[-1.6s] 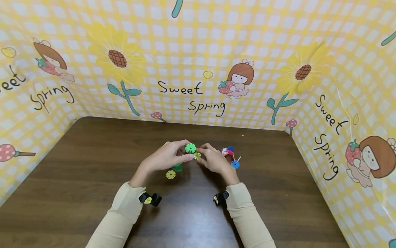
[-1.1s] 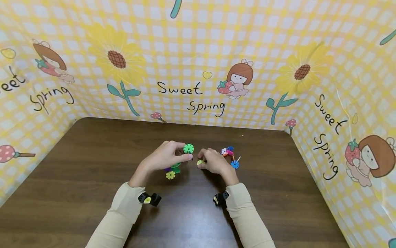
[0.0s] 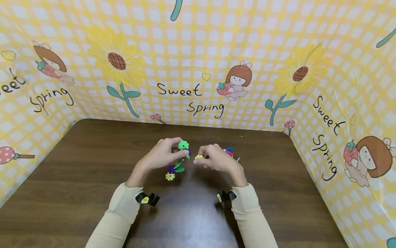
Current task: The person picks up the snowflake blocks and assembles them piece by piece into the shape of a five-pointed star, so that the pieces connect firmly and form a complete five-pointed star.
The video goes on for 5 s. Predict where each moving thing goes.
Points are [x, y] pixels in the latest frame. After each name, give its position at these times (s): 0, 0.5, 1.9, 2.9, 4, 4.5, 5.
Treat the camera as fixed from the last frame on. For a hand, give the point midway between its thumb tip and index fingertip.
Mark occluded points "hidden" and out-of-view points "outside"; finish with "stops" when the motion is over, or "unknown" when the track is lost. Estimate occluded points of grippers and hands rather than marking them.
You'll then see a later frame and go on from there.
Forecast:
multicolored snowflake block chain: [180, 160] [181, 159] [185, 159] [190, 165] stops
green, purple and orange snowflake cluster: hidden hidden hidden [219, 159] [217, 158] [211, 154] [205, 150]
left hand: [180, 152] [180, 150] [185, 152] [187, 155] [185, 158] stops
right hand: [190, 162] [188, 157] [192, 155] [206, 143] [206, 162] [201, 155] [199, 150]

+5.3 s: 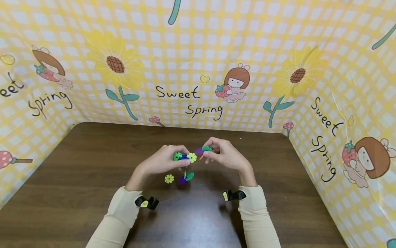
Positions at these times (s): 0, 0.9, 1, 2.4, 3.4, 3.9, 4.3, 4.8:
multicolored snowflake block chain: [186, 169] [183, 170] [183, 170] [179, 172] [174, 174] [174, 173] [173, 175] [176, 173]
yellow snowflake disc: [192, 158] [190, 159] [188, 159] [179, 154] [173, 154] [172, 153] [173, 161] [176, 163]
yellow snowflake disc: [169, 179] [169, 179] [169, 179] [169, 179] hidden hidden [189, 187] [190, 176]
green, purple and orange snowflake cluster: [203, 152] [201, 154] [200, 155] [189, 148] [184, 149] [182, 147] [182, 151] [182, 153]
left hand: [184, 160] [183, 163] [183, 163] [179, 155] [172, 157] [174, 155] stops
right hand: [197, 153] [194, 154] [193, 154] [188, 145] [167, 185] [176, 187] [183, 187] [181, 176]

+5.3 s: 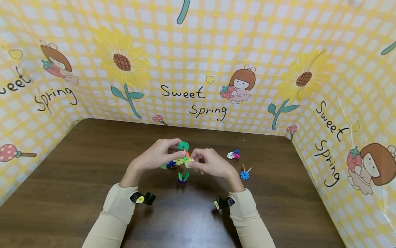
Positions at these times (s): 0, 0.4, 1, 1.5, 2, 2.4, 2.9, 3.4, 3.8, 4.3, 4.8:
multicolored snowflake block chain: [179, 169] [180, 169] [181, 169] [184, 171] [188, 171] [191, 172] [191, 176] [192, 178] [192, 180] stops
yellow snowflake disc: [179, 163] [179, 162] [181, 162] [183, 163] [187, 163] [191, 165] [191, 168] [190, 172] stops
yellow snowflake disc: [190, 163] [192, 161] [194, 161] [194, 155] [194, 155] [197, 156] [196, 159] [195, 162] stops
green, purple and orange snowflake cluster: [185, 151] [185, 151] [186, 151] [184, 152] [184, 153] [187, 155] [188, 158] [187, 163] stops
left hand: [179, 152] [179, 151] [180, 153] [179, 154] [181, 153] [184, 155] [186, 158] [187, 166] stops
right hand: [183, 164] [185, 162] [187, 161] [188, 155] [190, 156] [193, 157] [193, 159] [191, 161] [200, 156] [218, 146] [219, 155]

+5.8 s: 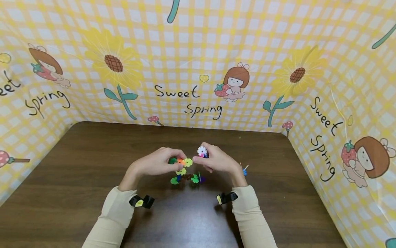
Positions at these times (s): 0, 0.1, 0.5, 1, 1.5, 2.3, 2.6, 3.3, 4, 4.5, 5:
multicolored snowflake block chain: [184, 178] [184, 178] [182, 180] [182, 177] [180, 176] [178, 176] [173, 176] [169, 178] [173, 178] [173, 176] [176, 177]
yellow snowflake disc: [181, 172] [180, 171] [177, 174] [178, 170] [176, 169] [175, 169] [169, 170] [165, 171] [169, 172] stops
yellow snowflake disc: [188, 163] [187, 163] [186, 162] [185, 158] [184, 159] [182, 160] [176, 159] [171, 158] [177, 161] stops
green, purple and orange snowflake cluster: [178, 162] [177, 162] [176, 161] [175, 158] [174, 158] [173, 158] [167, 157] [163, 158] [168, 160] [168, 158] [170, 160]
white, pink and blue snowflake cluster: [202, 153] [202, 152] [195, 152] [198, 152] [196, 155] [192, 156] [186, 153] [181, 151] [186, 154] stops
green snowflake disc: hidden hidden hidden hidden hidden hidden hidden hidden [208, 167] [200, 165] [189, 162]
left hand: [178, 165] [178, 164] [178, 166] [177, 163] [177, 163] [176, 163] [170, 162] [166, 160] [173, 161] [177, 158] [179, 161]
right hand: [190, 157] [190, 156] [185, 152] [190, 151] [189, 154] [182, 152] [181, 150] [174, 167] [197, 168] [193, 167] [183, 163]

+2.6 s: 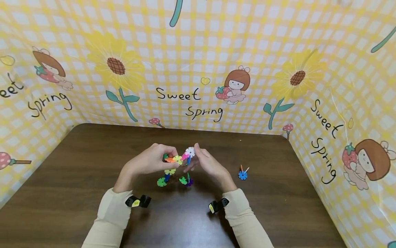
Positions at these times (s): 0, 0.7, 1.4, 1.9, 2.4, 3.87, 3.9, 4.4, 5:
multicolored snowflake block chain: [174, 178] [170, 180] [174, 180] [174, 178] [177, 179] [188, 171] stops
yellow snowflake disc: [170, 172] [166, 173] [170, 174] [171, 172] [173, 174] [180, 167] [180, 167] [181, 168] [184, 168]
green, purple and orange snowflake cluster: [168, 159] [164, 160] [169, 162] [169, 160] [172, 162] [173, 166] stops
white, pink and blue snowflake cluster: [188, 155] [184, 152] [189, 156] [190, 155] [190, 156] [181, 149] stops
green snowflake disc: hidden hidden [209, 169] [201, 167] [190, 164] [191, 156] [191, 156] [191, 157] [192, 153]
left hand: [172, 164] [167, 162] [174, 163] [179, 160] [180, 163] [178, 151] stops
right hand: [182, 152] [175, 168] [198, 170] [194, 168] [184, 164] [187, 159] [187, 159] [187, 160] [186, 156]

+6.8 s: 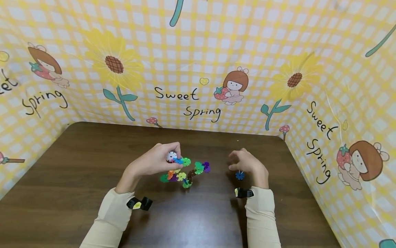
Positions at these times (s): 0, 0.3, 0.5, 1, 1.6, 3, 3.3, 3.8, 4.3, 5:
multicolored snowflake block chain: [189, 178] [191, 177] [191, 176] [191, 175] [190, 175] [190, 171] [191, 171] [191, 172] [189, 174] [187, 174]
green snowflake disc: [186, 162] [185, 161] [185, 159] [185, 160] [184, 159] [183, 155] [185, 157] [184, 157] [181, 157] [179, 158]
blue, orange and white snowflake cluster: [239, 175] [241, 177] [240, 178] [227, 169] [206, 155] [196, 153] [196, 154] [196, 154] [194, 156] [193, 157]
right hand: [222, 162] [227, 170] [228, 173] [222, 167] [198, 152] [193, 150] [192, 151] [193, 151] [199, 162] [199, 170]

